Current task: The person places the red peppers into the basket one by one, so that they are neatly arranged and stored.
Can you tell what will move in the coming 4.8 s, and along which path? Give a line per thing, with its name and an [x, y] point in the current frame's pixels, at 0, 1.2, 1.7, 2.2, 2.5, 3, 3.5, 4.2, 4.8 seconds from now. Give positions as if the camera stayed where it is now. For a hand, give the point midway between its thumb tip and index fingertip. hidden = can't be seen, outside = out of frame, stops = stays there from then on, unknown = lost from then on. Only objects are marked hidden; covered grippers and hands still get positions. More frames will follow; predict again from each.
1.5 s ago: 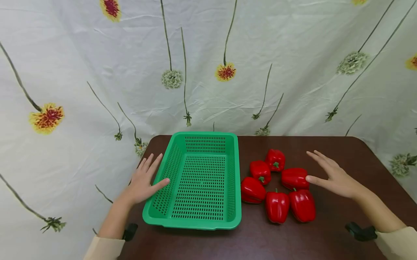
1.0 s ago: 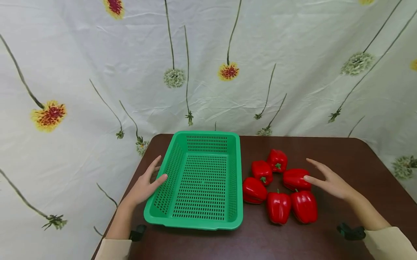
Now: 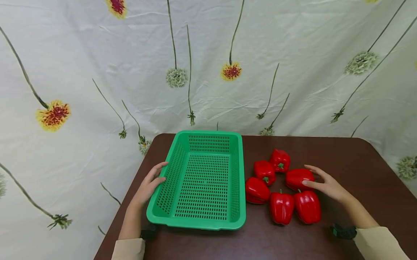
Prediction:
red bell pepper: [300, 180] [304, 175] [290, 161] [270, 152] [257, 149] [239, 148] [227, 145] [206, 145] [195, 144]
right hand: [297, 172] [300, 167] [286, 154] [266, 145] [253, 142] [235, 143] [222, 139] [202, 138] [191, 138]

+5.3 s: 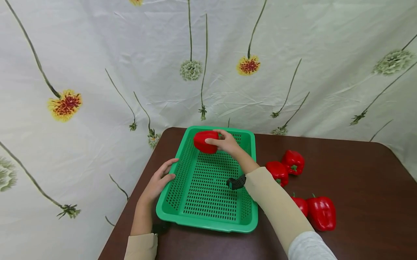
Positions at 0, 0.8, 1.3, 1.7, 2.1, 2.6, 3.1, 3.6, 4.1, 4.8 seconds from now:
red bell pepper: [207, 142] [207, 154] stops
right hand: [202, 136] [200, 148] [201, 148] [200, 147] [201, 143] [203, 137] [213, 140] [221, 151] [245, 164] [276, 178]

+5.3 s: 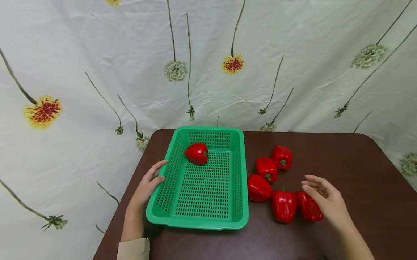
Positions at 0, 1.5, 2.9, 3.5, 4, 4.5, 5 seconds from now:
red bell pepper: [310, 206] [310, 204] [309, 191] [290, 177] [271, 172] [256, 167] [242, 158]
right hand: [295, 181] [304, 193] [308, 181] [287, 167] [269, 162] [254, 155] [239, 148]

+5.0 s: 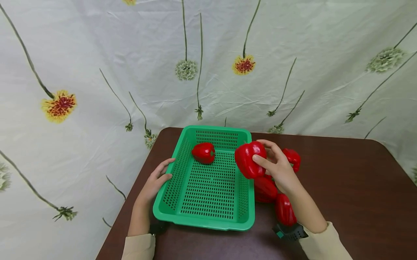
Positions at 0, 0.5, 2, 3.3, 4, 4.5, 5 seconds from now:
red bell pepper: [251, 160] [237, 152] [222, 144] [224, 151] [224, 155] stops
right hand: [247, 149] [234, 142] [218, 136] [218, 142] stops

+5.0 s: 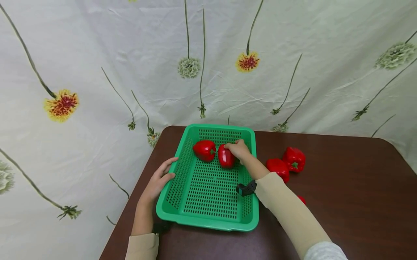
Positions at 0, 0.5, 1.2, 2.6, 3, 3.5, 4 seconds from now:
right hand: [222, 143] [221, 141] [222, 135] [266, 145] [284, 144] [294, 142] [288, 147]

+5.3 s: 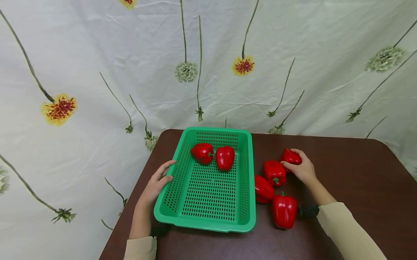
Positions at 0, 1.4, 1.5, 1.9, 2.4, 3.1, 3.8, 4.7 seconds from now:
red bell pepper: [291, 160] [281, 151] [278, 150] [267, 151] [250, 150] [229, 149] [211, 148] [200, 157]
right hand: [279, 154] [268, 147] [265, 146] [255, 146] [239, 144] [219, 144] [199, 144] [186, 153]

